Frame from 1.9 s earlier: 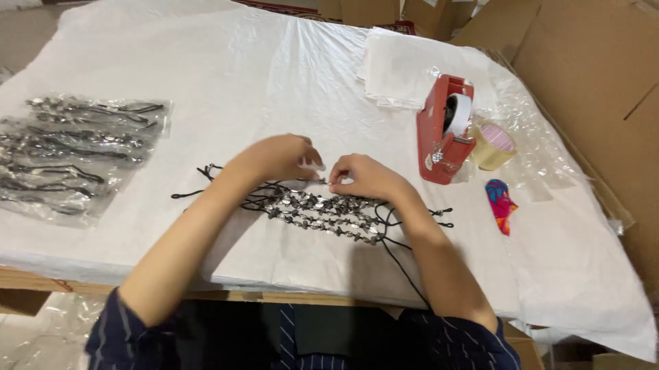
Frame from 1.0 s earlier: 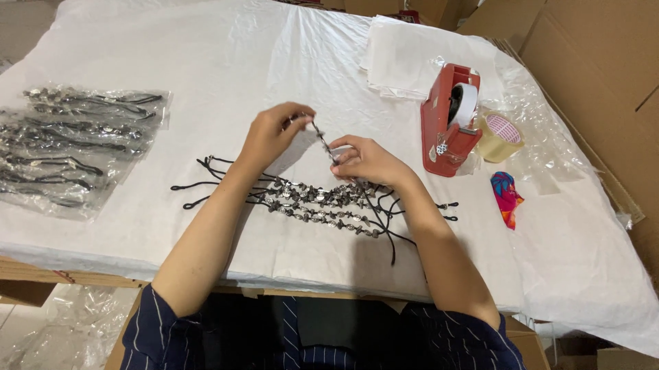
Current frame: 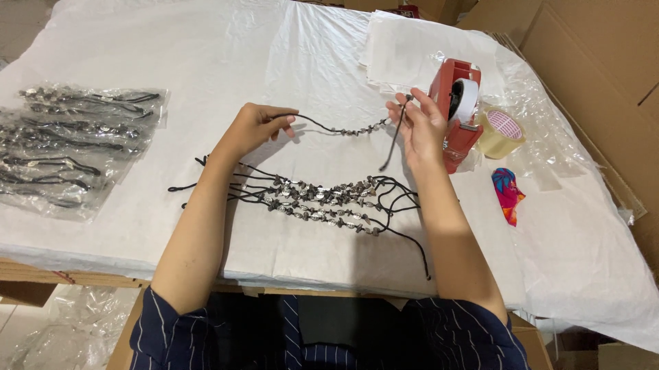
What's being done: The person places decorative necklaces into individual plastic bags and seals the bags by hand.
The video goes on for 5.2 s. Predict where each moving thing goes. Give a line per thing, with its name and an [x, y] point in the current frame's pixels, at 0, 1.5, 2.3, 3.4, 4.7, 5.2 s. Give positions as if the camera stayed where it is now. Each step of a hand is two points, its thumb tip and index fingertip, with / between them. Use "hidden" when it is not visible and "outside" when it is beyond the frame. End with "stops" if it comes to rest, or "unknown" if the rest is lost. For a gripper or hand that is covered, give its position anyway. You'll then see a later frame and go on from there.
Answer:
beaded necklace with black cord: [355, 132] [341, 144] [348, 148] [345, 145] [339, 145] [336, 146]
left hand: [291, 122]/[295, 114] [324, 118]/[323, 109] [333, 131]/[336, 124] [341, 132]/[339, 124] [341, 134]/[342, 129] [339, 133]/[340, 131]
right hand: [408, 106]/[415, 91] [371, 106]/[362, 98] [346, 125]/[343, 117] [345, 131]/[346, 125] [345, 135]/[347, 134] [342, 133]/[344, 137]

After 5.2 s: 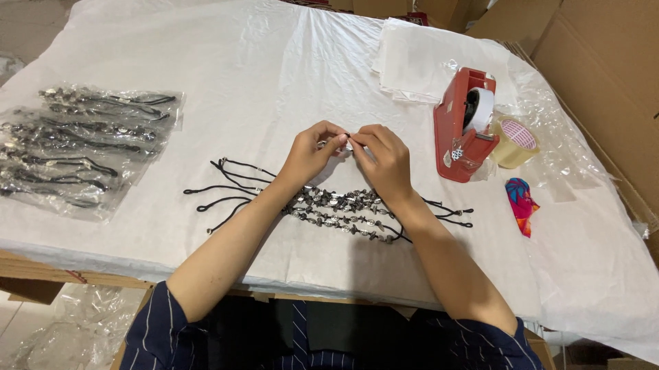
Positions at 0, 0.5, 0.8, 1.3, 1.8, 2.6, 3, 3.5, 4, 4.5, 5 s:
beaded necklace with black cord: [344, 150] [348, 149] [352, 150] [348, 150] [346, 148] [350, 148] [350, 150] [379, 145] [362, 122] [328, 108] [341, 143]
left hand: [347, 138]/[348, 136] [342, 129]/[344, 122] [355, 137]/[355, 129] [353, 137]/[352, 128] [352, 136]/[349, 127] [344, 146]/[343, 141] [345, 144]/[343, 141] [345, 142]/[342, 143] [331, 139]/[326, 112] [298, 98]/[285, 82] [342, 128]/[330, 107]
right hand: [351, 137]/[352, 141] [356, 132]/[355, 135] [356, 134]/[356, 132] [350, 138]/[350, 130] [352, 137]/[350, 131] [348, 147]/[348, 144] [352, 142]/[350, 137] [466, 92]/[464, 85] [455, 96]/[457, 90] [407, 123]/[405, 117] [350, 137]/[347, 120]

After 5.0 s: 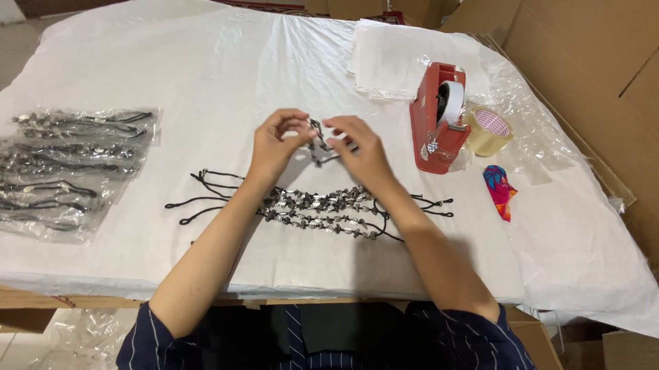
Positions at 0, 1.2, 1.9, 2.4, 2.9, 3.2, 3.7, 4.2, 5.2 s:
beaded necklace with black cord: [319, 147] [329, 154] [306, 150] [304, 146] [301, 159] [296, 158] [298, 165] [291, 160] [294, 170]
narrow clear plastic bag: hidden hidden hidden [550, 142] [421, 31] [288, 108] [300, 114] [275, 113] [286, 120]
left hand: [319, 133]/[305, 113] [329, 142]/[324, 132] [290, 115]/[295, 110] [291, 110]/[294, 106] [297, 114]/[301, 121] [311, 121]/[313, 127] [317, 124]/[316, 134] [273, 107]/[286, 115] [309, 127]/[310, 132]
right hand: [327, 140]/[323, 125] [329, 142]/[320, 117] [512, 97]/[511, 78] [530, 150]/[530, 152] [443, 94]/[437, 87] [329, 155]/[330, 135] [318, 173]/[337, 156] [325, 158]/[326, 160] [329, 153]/[325, 153]

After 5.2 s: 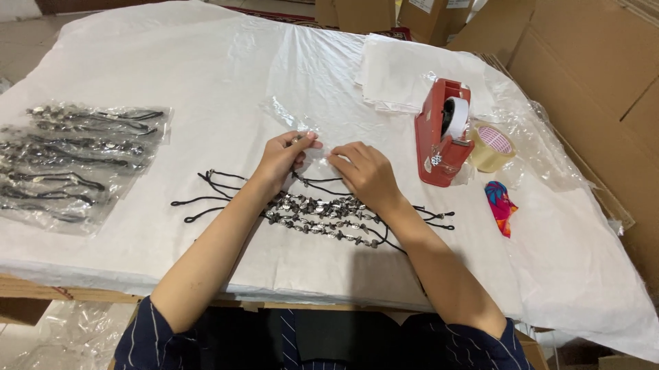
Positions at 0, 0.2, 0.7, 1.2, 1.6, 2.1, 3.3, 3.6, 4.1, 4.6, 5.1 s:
beaded necklace with black cord: [298, 175] [301, 180] [300, 175] [313, 168] [326, 161] [344, 148] [356, 153] [358, 152] [357, 151] [364, 153] [369, 157]
narrow clear plastic bag: [293, 125] [300, 125] [298, 126] [312, 129] [312, 122] [268, 116] [290, 122] stops
left hand: [316, 134]/[316, 139] [325, 141]/[325, 142] [320, 146]/[320, 140] [325, 141]/[325, 136] [323, 135]/[326, 134] [297, 121]/[298, 118] [307, 131]/[306, 125] [310, 134]/[308, 129] [318, 143]/[312, 131] stops
right hand: [334, 160]/[330, 159] [337, 156]/[336, 160] [324, 161]/[332, 150] [306, 180]/[325, 147] [319, 165]/[326, 142] [349, 142]/[343, 139] [372, 128]/[361, 135] [370, 132]/[364, 131] [360, 135]/[364, 127] [379, 125]/[362, 129] [376, 123]/[366, 140]

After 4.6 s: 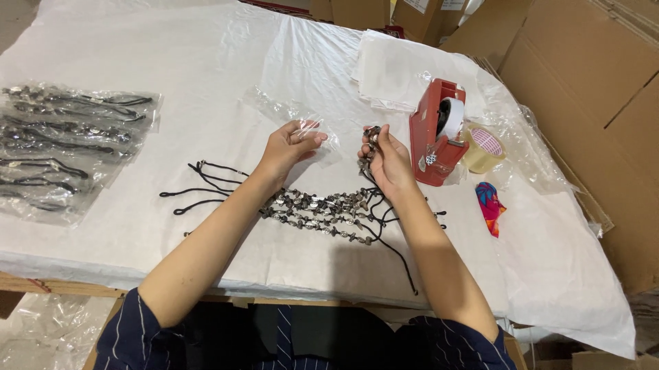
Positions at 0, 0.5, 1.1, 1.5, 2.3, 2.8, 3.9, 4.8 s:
beaded necklace with black cord: [369, 153] [374, 157] [360, 162] [346, 155] [362, 153] [355, 157] [339, 153] [348, 152]
left hand: [323, 140]/[317, 124] [322, 138]/[316, 125] [318, 134]/[313, 132] [321, 134]/[317, 135] [320, 132]/[323, 133] [331, 146]/[329, 138] [323, 136]/[319, 130] [330, 148]/[325, 137]
right hand: [386, 125]/[367, 129] [384, 124]/[371, 139] [357, 141]/[345, 133] [335, 154]/[338, 147] [350, 146]/[356, 143] [338, 152]/[348, 147] [333, 163]/[340, 142] [340, 151]/[341, 145]

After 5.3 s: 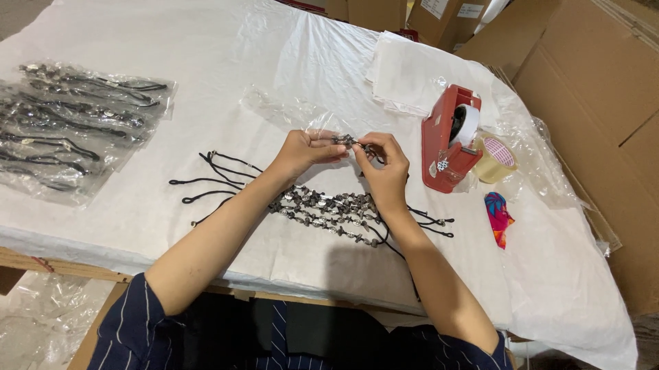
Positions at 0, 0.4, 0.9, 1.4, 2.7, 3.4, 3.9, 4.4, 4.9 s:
beaded necklace with black cord: [361, 147] [364, 149] [362, 150] [364, 149] [352, 144] [347, 140] [346, 142] [348, 147] [343, 143]
left hand: [344, 150]/[340, 140] [342, 138]/[338, 133] [339, 136]/[334, 128] [344, 139]/[339, 127] [343, 138]/[337, 123] [344, 139]/[339, 120] [335, 132]/[337, 126] [335, 127]/[336, 122] [331, 124]/[331, 128]
right hand: [355, 146]/[361, 141] [357, 147]/[367, 144] [354, 147]/[363, 145] [356, 145]/[368, 144] [349, 149]/[356, 139] [350, 152]/[344, 139] [355, 152]/[346, 132] [347, 154]/[347, 139] [348, 150]/[352, 144]

